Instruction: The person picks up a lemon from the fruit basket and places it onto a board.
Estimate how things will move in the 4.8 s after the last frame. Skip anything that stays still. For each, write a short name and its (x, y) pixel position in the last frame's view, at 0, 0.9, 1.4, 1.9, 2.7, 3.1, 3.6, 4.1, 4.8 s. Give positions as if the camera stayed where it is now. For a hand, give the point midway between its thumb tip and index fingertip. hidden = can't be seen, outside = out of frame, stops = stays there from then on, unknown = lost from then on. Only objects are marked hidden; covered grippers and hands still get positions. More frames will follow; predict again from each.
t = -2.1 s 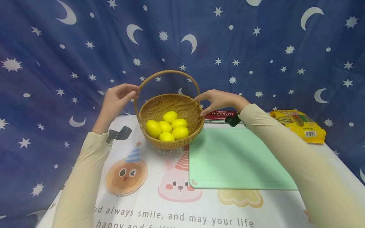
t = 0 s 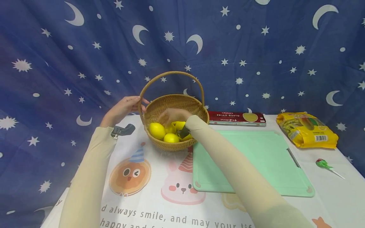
yellow lemon: (157, 130) (159, 133) (160, 134) (160, 133) (161, 131) (160, 122) (171, 111) (197, 115) (218, 129)

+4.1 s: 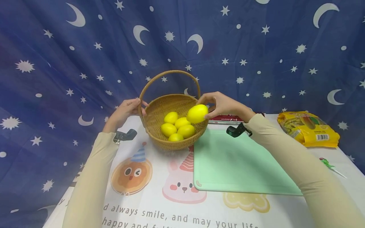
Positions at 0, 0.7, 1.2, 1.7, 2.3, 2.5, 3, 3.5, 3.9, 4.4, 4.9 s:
yellow lemon: (197, 114) (219, 128) (218, 135) (217, 135) (217, 136) (217, 137) (217, 136) (216, 136) (215, 138) (216, 134) (214, 132)
right hand: (200, 112) (222, 127) (221, 133) (219, 134) (218, 135) (217, 135) (216, 136) (216, 136) (216, 136) (216, 134) (214, 132)

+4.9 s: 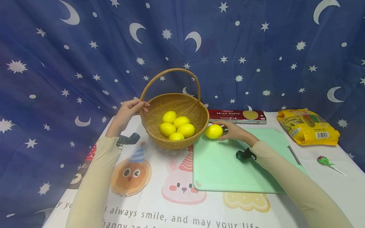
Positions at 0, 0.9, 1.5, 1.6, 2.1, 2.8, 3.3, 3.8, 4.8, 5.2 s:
yellow lemon: (214, 132) (213, 136) (213, 134) (214, 134) (215, 136) (214, 136) (210, 140) stops
right hand: (213, 131) (215, 135) (213, 134) (214, 134) (215, 136) (214, 136) (217, 130) (206, 111) (171, 130) (173, 135)

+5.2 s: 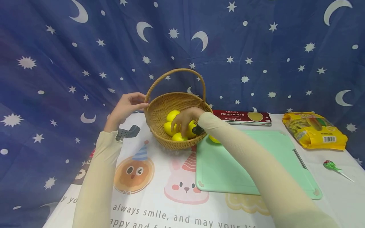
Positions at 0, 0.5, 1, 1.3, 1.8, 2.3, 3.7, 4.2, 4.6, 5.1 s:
yellow lemon: (180, 137) (178, 139) (177, 139) (176, 139) (176, 139) (176, 139) (173, 138) (172, 137) (174, 133) (176, 127)
right hand: (176, 134) (178, 136) (176, 137) (176, 137) (176, 138) (176, 138) (173, 137) (171, 137) (172, 133) (176, 125)

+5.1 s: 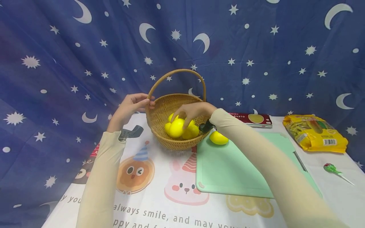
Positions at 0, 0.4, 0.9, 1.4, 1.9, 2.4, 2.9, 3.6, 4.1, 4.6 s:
yellow lemon: (177, 128) (185, 122) (204, 114) (228, 117) (242, 128) (242, 137) stops
right hand: (176, 126) (184, 121) (204, 113) (229, 116) (243, 127) (243, 135) stops

